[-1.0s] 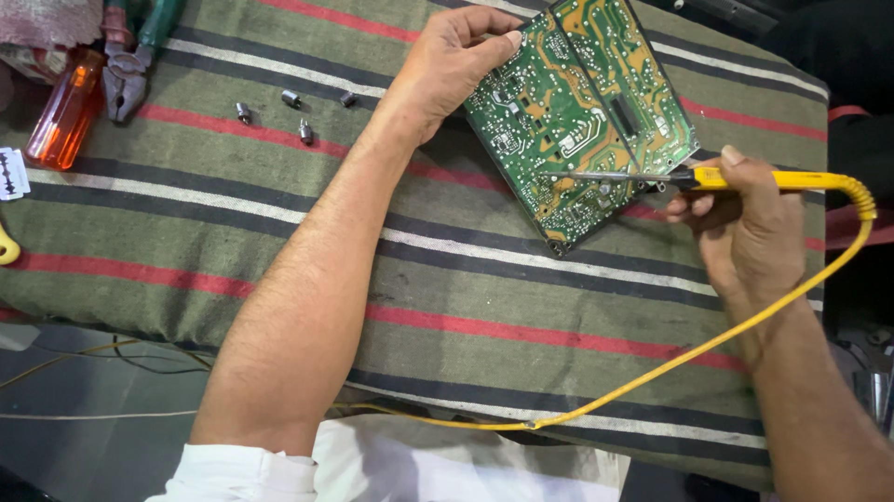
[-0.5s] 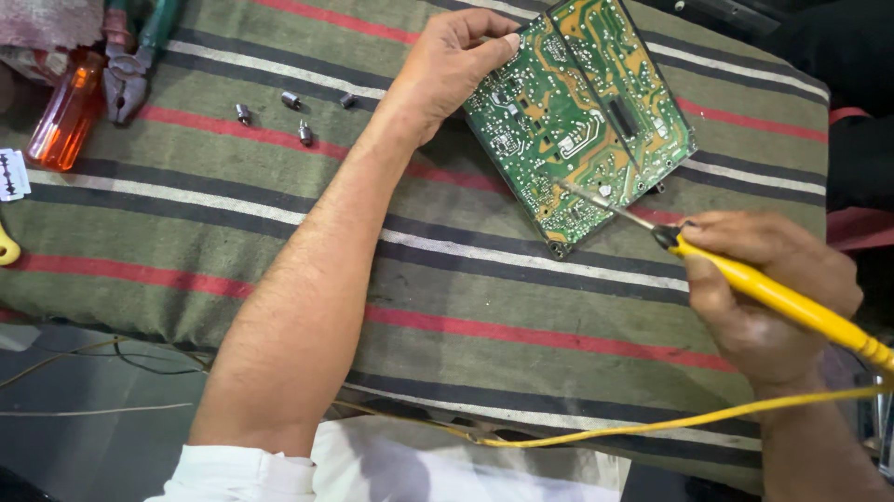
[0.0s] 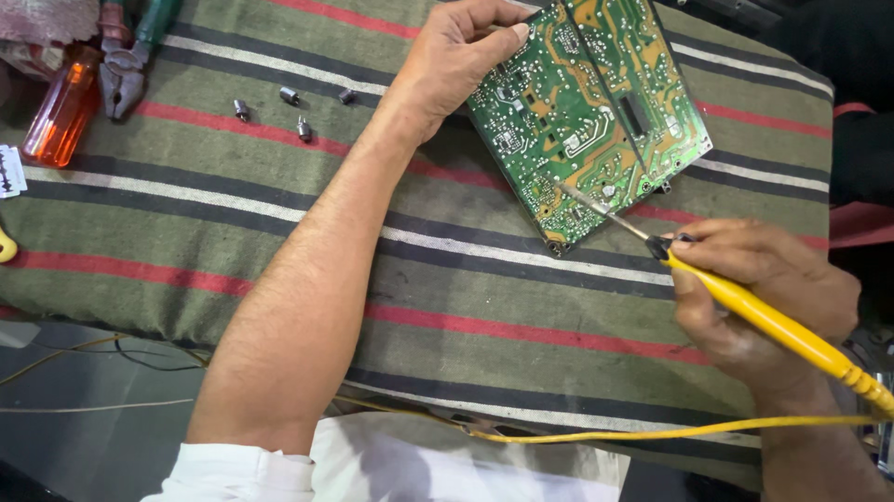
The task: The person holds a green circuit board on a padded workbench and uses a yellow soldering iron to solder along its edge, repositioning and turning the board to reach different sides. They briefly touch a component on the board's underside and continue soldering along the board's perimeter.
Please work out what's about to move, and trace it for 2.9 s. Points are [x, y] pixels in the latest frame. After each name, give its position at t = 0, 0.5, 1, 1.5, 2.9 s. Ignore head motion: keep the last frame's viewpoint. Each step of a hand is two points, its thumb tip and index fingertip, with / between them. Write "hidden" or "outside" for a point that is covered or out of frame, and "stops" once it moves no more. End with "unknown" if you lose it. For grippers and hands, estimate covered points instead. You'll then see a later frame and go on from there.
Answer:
yellow soldering iron: [712, 283] [704, 288] [703, 285] [693, 296] [711, 291]
right hand: [678, 261]/[683, 247] [667, 259]/[672, 249] [665, 257]/[674, 246] [650, 269]/[660, 255] [674, 261]/[682, 248]

